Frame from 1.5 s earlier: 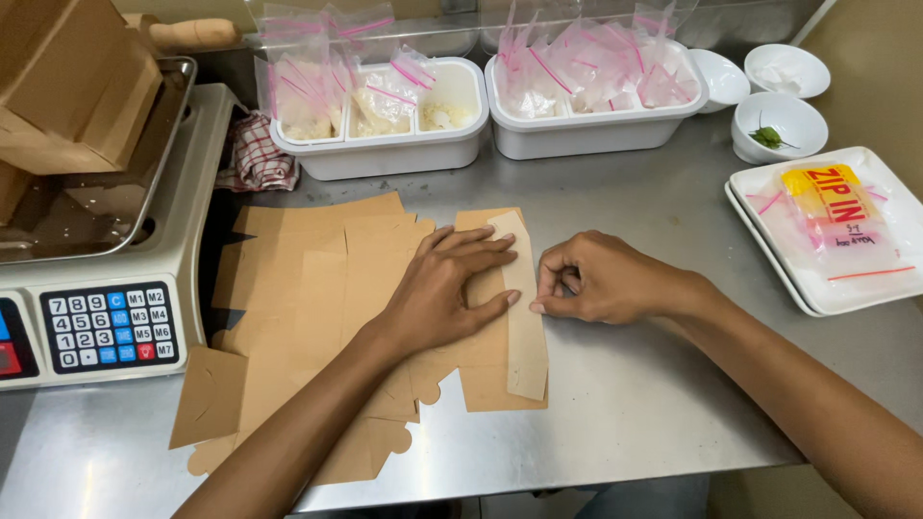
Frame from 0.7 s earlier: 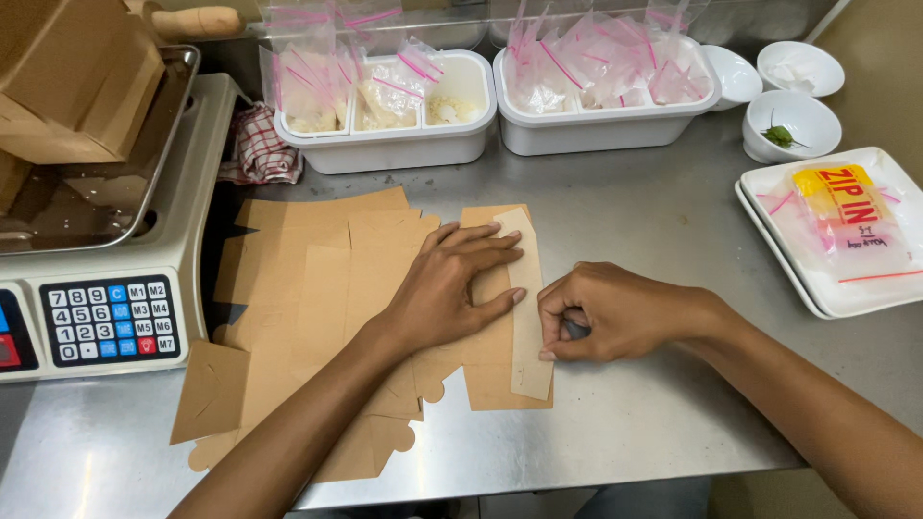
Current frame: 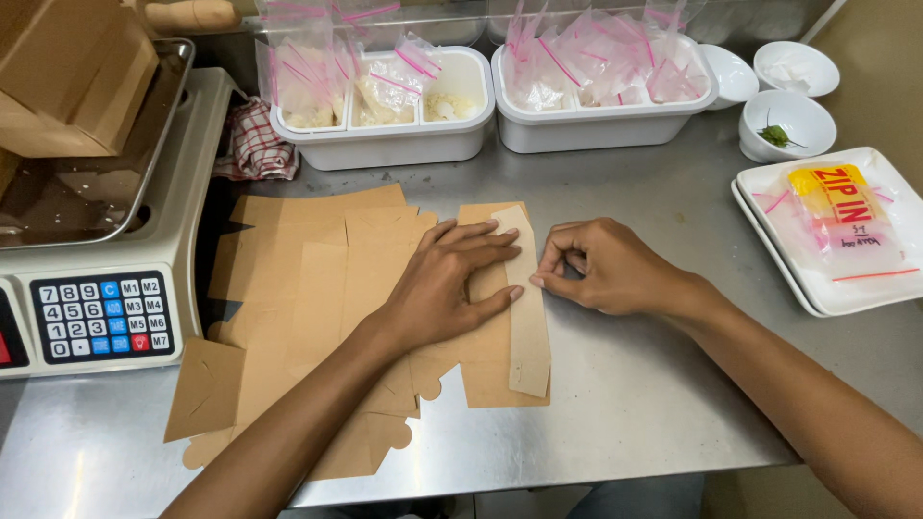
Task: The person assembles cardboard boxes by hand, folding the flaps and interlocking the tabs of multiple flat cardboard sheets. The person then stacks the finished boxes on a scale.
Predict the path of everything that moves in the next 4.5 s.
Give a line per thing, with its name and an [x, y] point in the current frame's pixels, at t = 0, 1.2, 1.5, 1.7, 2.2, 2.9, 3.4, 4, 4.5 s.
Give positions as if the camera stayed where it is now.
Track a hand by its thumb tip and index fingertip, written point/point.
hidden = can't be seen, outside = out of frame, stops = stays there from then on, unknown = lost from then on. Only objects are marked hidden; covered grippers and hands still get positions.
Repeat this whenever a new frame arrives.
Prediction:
flat die-cut cardboard box blank: [427, 304] [449, 261] [443, 228] [437, 272] [432, 294] [423, 304] stops
left hand: [514, 294]/[518, 254] [367, 273]/[363, 217] [353, 248]/[296, 167] [349, 323]/[305, 236] [523, 326]/[520, 265] [531, 327]/[533, 245] [534, 344]/[543, 291] stops
right hand: [541, 282]/[550, 283] [571, 216]/[565, 186] [598, 232]/[586, 208] [572, 251]/[560, 277] [602, 211]/[572, 201] [566, 234]/[560, 252] [558, 262]/[556, 256] [570, 267]/[572, 261] [579, 272]/[583, 269]

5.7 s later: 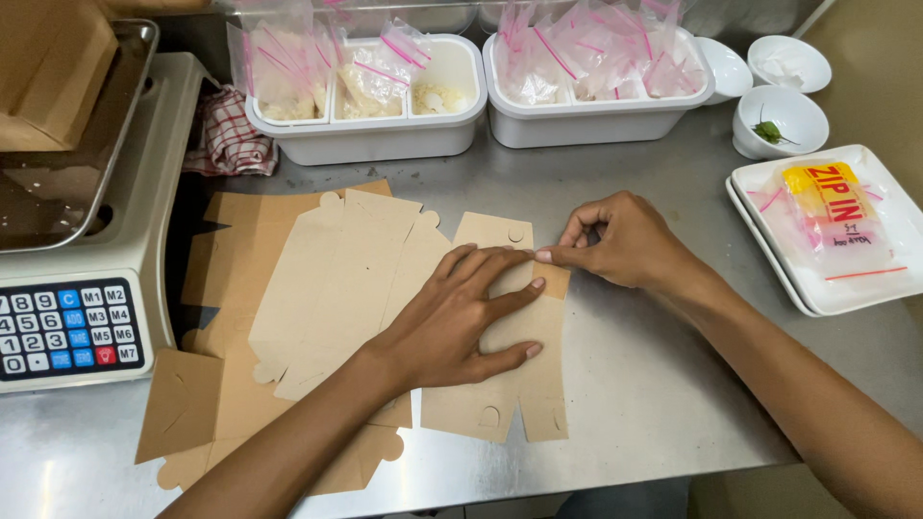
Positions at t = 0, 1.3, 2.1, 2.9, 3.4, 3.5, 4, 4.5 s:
left hand: [535, 351]/[539, 294] [534, 350]/[539, 293] [536, 352]/[540, 294] [546, 378]/[565, 319] [528, 376]/[544, 303] [529, 376]/[543, 302] [527, 376]/[543, 303] [527, 358]/[544, 304]
right hand: [549, 259]/[560, 255] [563, 262]/[576, 256] [566, 264]/[581, 258] [564, 268]/[587, 266] [545, 395]/[560, 386] [550, 396]/[564, 387] [552, 394]/[567, 388] [532, 392]/[556, 387]

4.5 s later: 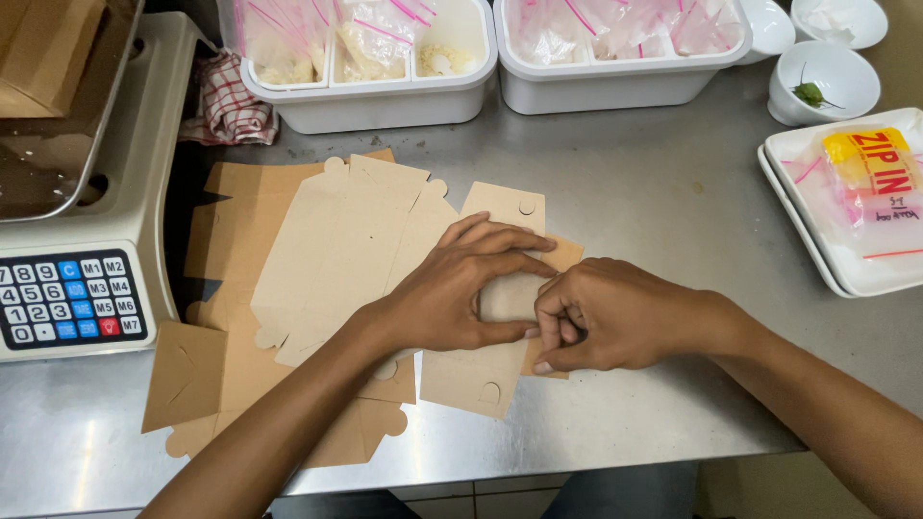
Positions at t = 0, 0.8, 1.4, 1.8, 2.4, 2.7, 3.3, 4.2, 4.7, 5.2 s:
right hand: [539, 369]/[565, 365] [553, 369]/[571, 362] [557, 368]/[567, 363] [543, 362]/[552, 357] [550, 365]/[565, 351] [564, 360]/[578, 348] [562, 367]/[579, 346] [560, 366]/[580, 345] [570, 360]/[588, 340] [563, 319]/[595, 308]

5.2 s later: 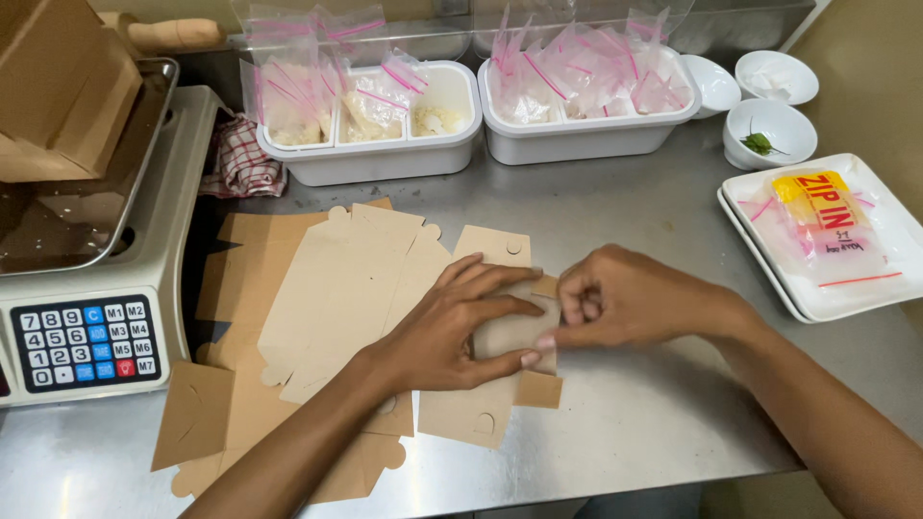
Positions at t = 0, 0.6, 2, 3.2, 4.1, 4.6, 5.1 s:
flat die-cut cardboard box blank: [414, 319] [417, 318] [416, 346] [423, 355] [424, 362] stops
left hand: [534, 365]/[542, 318] [551, 392]/[542, 400] [511, 406]/[528, 416] [520, 344]/[519, 318] [529, 356]/[539, 342] stops
right hand: [548, 351]/[578, 340] [563, 260]/[556, 256] [534, 258]/[529, 255] [540, 288]/[531, 289] [546, 308]/[554, 197] [519, 310]/[542, 190] [525, 312]/[532, 202]

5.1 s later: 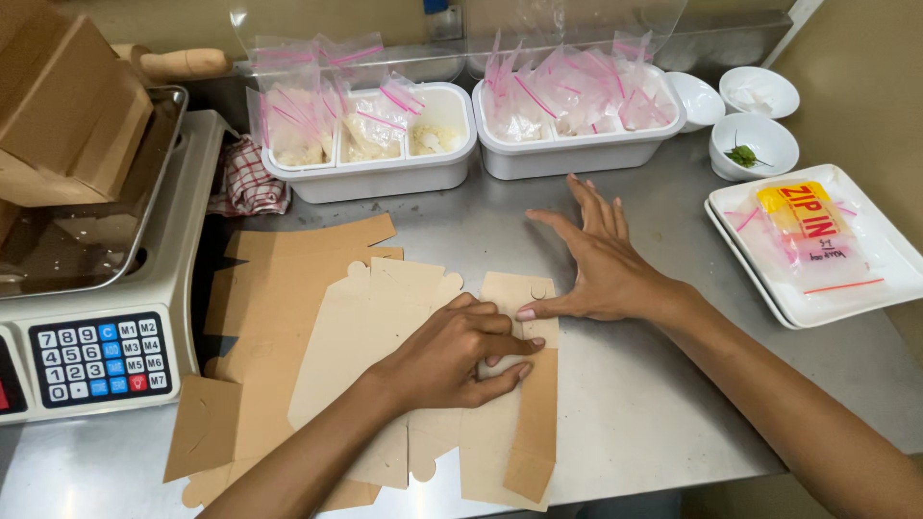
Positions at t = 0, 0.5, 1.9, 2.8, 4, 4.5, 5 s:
left hand: [527, 366]/[538, 353] [526, 367]/[535, 351] [529, 368]/[540, 353] [529, 369]/[540, 354] [528, 369]/[539, 355] [515, 423]/[549, 360] [511, 492]/[555, 392]
right hand: [521, 322]/[526, 216] [550, 322]/[545, 210] [549, 320]/[550, 210] [529, 321]/[533, 212] [552, 319]/[554, 209] [526, 321]/[520, 232] [524, 323]/[515, 241]

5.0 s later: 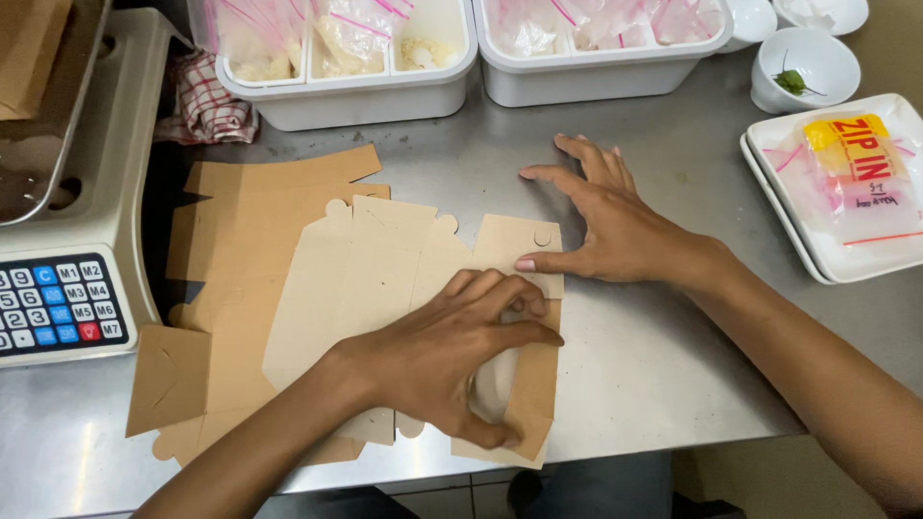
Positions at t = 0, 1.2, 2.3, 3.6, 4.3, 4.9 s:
left hand: [506, 451]/[558, 347] [513, 390]/[513, 307] [508, 390]/[516, 301] [509, 385]/[519, 303] [506, 373]/[518, 301] [493, 273]/[528, 225]
right hand: [525, 270]/[519, 177] [521, 406]/[537, 397] [549, 419]/[546, 389] [519, 407]/[532, 382] [537, 414]/[534, 378] [532, 426]/[526, 388]

